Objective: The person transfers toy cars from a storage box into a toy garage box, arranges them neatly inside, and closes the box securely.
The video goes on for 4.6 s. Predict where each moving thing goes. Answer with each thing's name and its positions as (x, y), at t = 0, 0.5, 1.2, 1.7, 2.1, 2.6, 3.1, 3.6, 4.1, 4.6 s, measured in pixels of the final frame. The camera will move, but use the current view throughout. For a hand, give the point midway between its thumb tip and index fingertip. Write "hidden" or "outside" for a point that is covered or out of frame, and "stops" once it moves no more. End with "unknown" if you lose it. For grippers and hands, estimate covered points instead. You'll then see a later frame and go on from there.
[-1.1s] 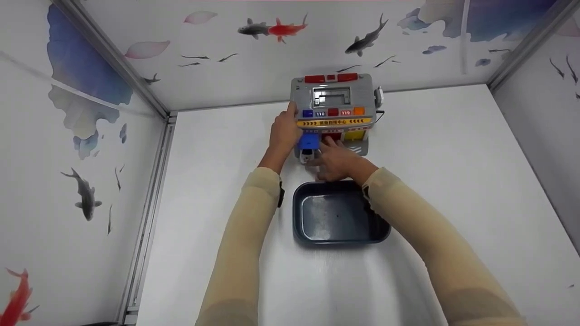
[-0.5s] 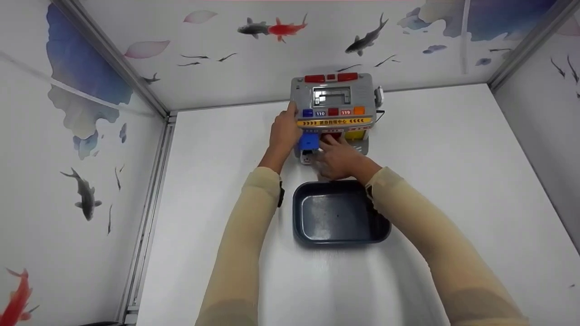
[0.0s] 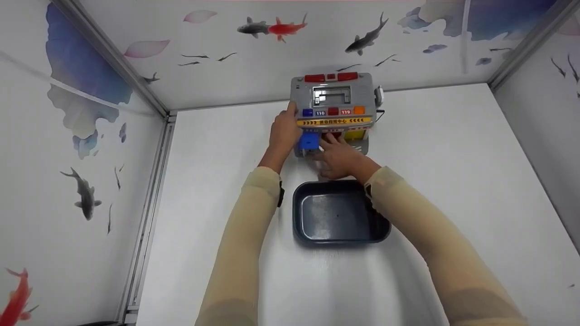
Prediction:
right hand: (318, 167) (316, 166) (322, 162) (320, 160) (323, 162) (328, 153) (312, 137) (308, 135) (308, 133) (307, 131)

